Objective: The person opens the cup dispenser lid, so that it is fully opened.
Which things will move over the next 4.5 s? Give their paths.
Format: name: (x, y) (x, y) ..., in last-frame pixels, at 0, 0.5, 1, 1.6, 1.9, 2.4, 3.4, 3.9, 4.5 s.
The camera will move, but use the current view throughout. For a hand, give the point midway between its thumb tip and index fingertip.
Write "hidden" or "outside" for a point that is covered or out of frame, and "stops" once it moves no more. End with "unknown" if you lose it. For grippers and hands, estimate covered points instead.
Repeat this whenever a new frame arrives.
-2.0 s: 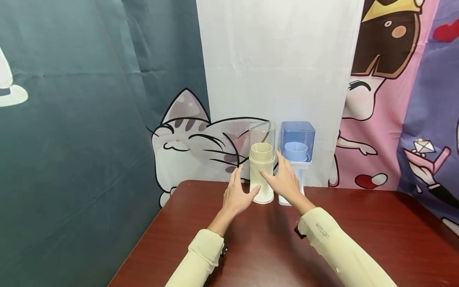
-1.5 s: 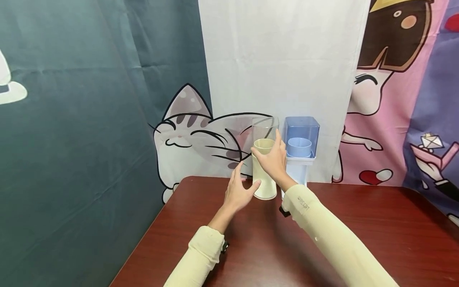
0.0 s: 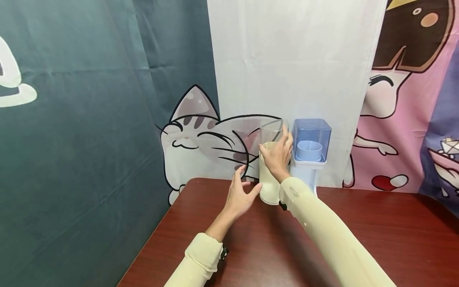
cream cup dispenser stand: (268, 174) (269, 177) (269, 188) (278, 208) (282, 219) (290, 230) stops
clear plastic dispenser lid: (273, 140) (272, 142) (273, 151) (280, 169) (288, 178) (295, 188) stops
left hand: (253, 174) (253, 174) (252, 174) (260, 177) (266, 184) (273, 198) (277, 209) (277, 207) (279, 211)
right hand: (272, 135) (273, 138) (276, 149) (292, 167) (302, 176) (312, 181) (310, 181) (309, 184) (306, 179)

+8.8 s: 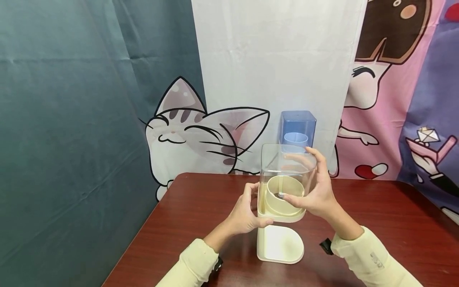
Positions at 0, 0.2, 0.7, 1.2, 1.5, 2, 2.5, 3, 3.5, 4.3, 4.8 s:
clear plastic dispenser lid: (285, 175) (286, 175) (286, 174) (287, 175) (286, 175) (287, 176) (286, 172) (286, 173) (288, 174) (290, 170) (304, 165)
right hand: (293, 173) (294, 172) (294, 165) (298, 174) (296, 172) (296, 174) (297, 167) (296, 169) (297, 169) (301, 165) (317, 155)

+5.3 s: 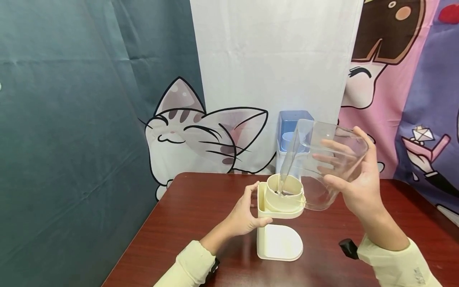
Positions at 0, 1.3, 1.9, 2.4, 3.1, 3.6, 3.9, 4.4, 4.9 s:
cream cup dispenser stand: (277, 215) (264, 209) (263, 207) (264, 206) (263, 202) (264, 200) (263, 196) (261, 191) (261, 185)
clear plastic dispenser lid: (321, 164) (333, 183) (323, 188) (317, 195) (309, 202) (303, 207) (297, 212) (290, 217) (288, 222)
left hand: (266, 201) (246, 191) (245, 188) (252, 190) (252, 188) (257, 188) (256, 184) (254, 180) (254, 173)
right hand: (338, 153) (351, 173) (337, 178) (330, 184) (321, 191) (316, 196) (309, 200) (300, 205) (297, 210)

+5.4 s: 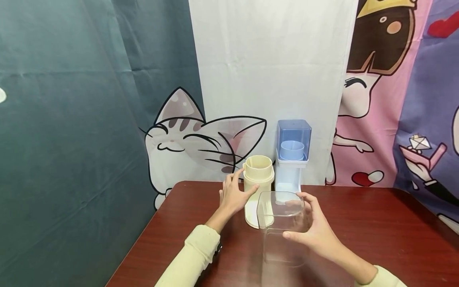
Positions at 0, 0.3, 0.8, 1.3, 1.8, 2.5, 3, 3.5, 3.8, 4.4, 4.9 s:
cream cup dispenser stand: (259, 188) (258, 185) (256, 178) (255, 174) (254, 171) stops
clear plastic dispenser lid: (283, 227) (279, 226) (273, 225) (265, 222) (264, 217) (263, 208) (261, 205) (255, 200) stops
left hand: (251, 177) (250, 174) (249, 168) (248, 164) (248, 161) (245, 160) (249, 158) (246, 157) (243, 158) (243, 167) (247, 177)
right hand: (291, 215) (287, 214) (280, 214) (270, 211) (268, 205) (267, 198) (266, 196) (261, 193) (261, 191) (262, 189) (293, 158)

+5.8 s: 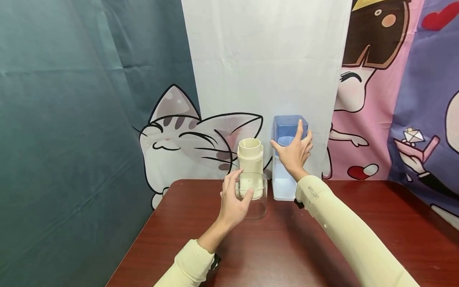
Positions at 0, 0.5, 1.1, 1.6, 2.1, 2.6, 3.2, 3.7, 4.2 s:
blue-lidded cup dispenser: (289, 157) (289, 157) (290, 158) (292, 162) (294, 167) (296, 176) (302, 193) (301, 208) (301, 220)
left hand: (248, 180) (246, 182) (249, 185) (252, 188) (256, 188) (255, 192) (260, 195) (266, 200) (273, 209)
right hand: (286, 130) (287, 131) (290, 132) (294, 135) (299, 141) (307, 149) (319, 163) (325, 178) (324, 187)

